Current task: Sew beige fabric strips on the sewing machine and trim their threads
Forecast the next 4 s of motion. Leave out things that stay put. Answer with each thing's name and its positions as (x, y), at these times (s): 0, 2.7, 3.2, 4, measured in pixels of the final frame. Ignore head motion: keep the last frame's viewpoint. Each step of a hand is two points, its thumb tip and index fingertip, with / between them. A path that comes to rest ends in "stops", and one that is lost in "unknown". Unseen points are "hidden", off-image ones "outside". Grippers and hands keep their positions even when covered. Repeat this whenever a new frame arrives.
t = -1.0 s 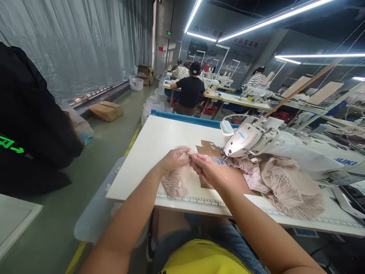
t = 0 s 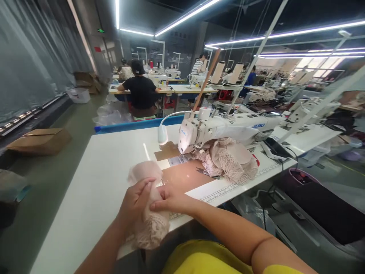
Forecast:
beige lace bra cup: (151, 221) (286, 254) (210, 195) (221, 227)
left hand: (150, 184)/(153, 180) (207, 235)/(194, 238) (136, 193)/(123, 185) (222, 235)/(206, 202)
right hand: (148, 211)/(151, 208) (299, 226)/(267, 219) (229, 250)/(231, 250) (214, 219)/(211, 215)

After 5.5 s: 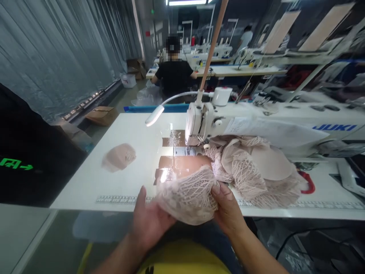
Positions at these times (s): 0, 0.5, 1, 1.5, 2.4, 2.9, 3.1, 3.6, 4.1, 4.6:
beige lace bra cup: (188, 198) (179, 192) (173, 207) (186, 199) (181, 201) (190, 203) (186, 206) (176, 218) (173, 214) (176, 212)
left hand: (149, 183)/(174, 186) (184, 214)/(185, 200) (158, 179)/(169, 175) (164, 206)/(184, 189) (164, 219)/(170, 204) (116, 232)/(138, 213) unknown
right hand: (211, 185)/(204, 186) (201, 188)/(196, 189) (193, 210)/(186, 212) (199, 195)/(193, 191) (206, 191)/(206, 200) (205, 187)/(200, 185) (201, 191)/(197, 191) (181, 221)/(188, 227) (176, 206)/(180, 214) (177, 202)/(180, 210)

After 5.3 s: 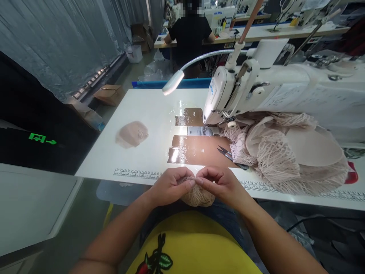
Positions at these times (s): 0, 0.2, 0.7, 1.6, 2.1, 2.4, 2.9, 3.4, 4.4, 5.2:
beige lace bra cup: (197, 193) (201, 198) (206, 242) (198, 210) (191, 206) (154, 180) (180, 143) (190, 151) (189, 133) (176, 130)
left hand: (194, 183)/(193, 186) (199, 198)/(197, 187) (205, 217)/(203, 211) (201, 192)/(196, 189) (197, 189)/(192, 188) (156, 152)/(155, 158) (201, 150)/(199, 155) (200, 144)/(202, 147) (199, 136)/(206, 134) (188, 135)/(187, 124)
right hand: (196, 179)/(198, 185) (199, 182)/(202, 188) (206, 208)/(210, 209) (203, 184)/(207, 188) (199, 181)/(203, 185) (211, 163)/(208, 166) (212, 148)/(206, 150) (212, 149)/(204, 149) (214, 145)/(204, 140) (213, 143)/(204, 138)

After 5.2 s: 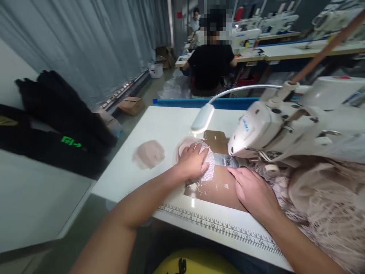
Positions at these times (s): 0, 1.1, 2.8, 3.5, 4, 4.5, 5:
beige lace bra cup: (195, 158) (144, 158) stops
beige lace bra cup: (149, 155) (199, 191) (226, 211) (210, 239) (207, 215) (208, 213) (213, 219)
left hand: (208, 163)/(207, 149) (194, 230)/(203, 201) (168, 210)/(173, 171) (201, 265)/(216, 203) (204, 247)/(209, 215) (201, 226)/(198, 203) (198, 220)/(209, 200)
right hand: (239, 177)/(227, 168) (197, 217)/(194, 189) (215, 268)/(209, 253) (219, 230)/(211, 225) (234, 221)/(237, 213) (235, 221)/(230, 221) (231, 212)/(237, 220)

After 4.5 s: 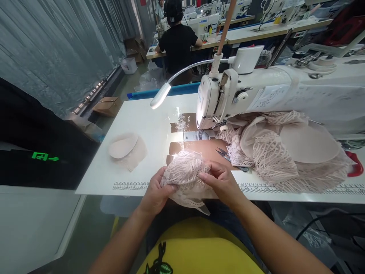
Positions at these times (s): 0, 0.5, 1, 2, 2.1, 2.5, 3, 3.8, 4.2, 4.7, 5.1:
beige lace bra cup: (187, 180) (190, 182) (192, 182) (197, 175) (197, 175) (199, 173) (155, 133) (183, 142) (182, 139) stops
left hand: (177, 185)/(175, 171) (173, 181)/(183, 167) (169, 191)/(169, 171) (197, 160)/(196, 163) (197, 158)/(196, 162) (197, 156)/(195, 162) (160, 124)/(157, 132) (203, 143)/(203, 146) (201, 140)/(203, 140) (197, 140)/(201, 134) (188, 141)/(192, 133)
right hand: (199, 173)/(198, 176) (196, 167)/(202, 173) (199, 173)/(203, 173) (203, 158)/(206, 165) (203, 157)/(206, 164) (203, 155)/(207, 162) (213, 144)/(211, 146) (211, 148)/(203, 147) (212, 146)/(202, 143) stops

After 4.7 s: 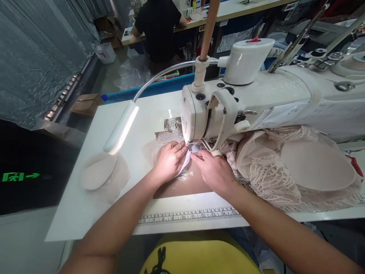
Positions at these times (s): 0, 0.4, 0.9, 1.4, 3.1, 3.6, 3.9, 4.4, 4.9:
beige lace bra cup: (169, 155) (169, 152) (180, 197) (185, 187) (175, 173) (172, 178) (171, 176) stops
left hand: (186, 156)/(190, 147) (176, 157)/(180, 146) (182, 176)/(189, 168) (187, 168)/(190, 157) (185, 181)/(194, 176) (186, 182)/(194, 178) (183, 183)/(193, 179) (190, 177)/(186, 180) (185, 177)/(186, 179)
right hand: (204, 162)/(192, 156) (203, 163)/(191, 158) (202, 167)/(192, 166) (203, 165)/(195, 162) unknown

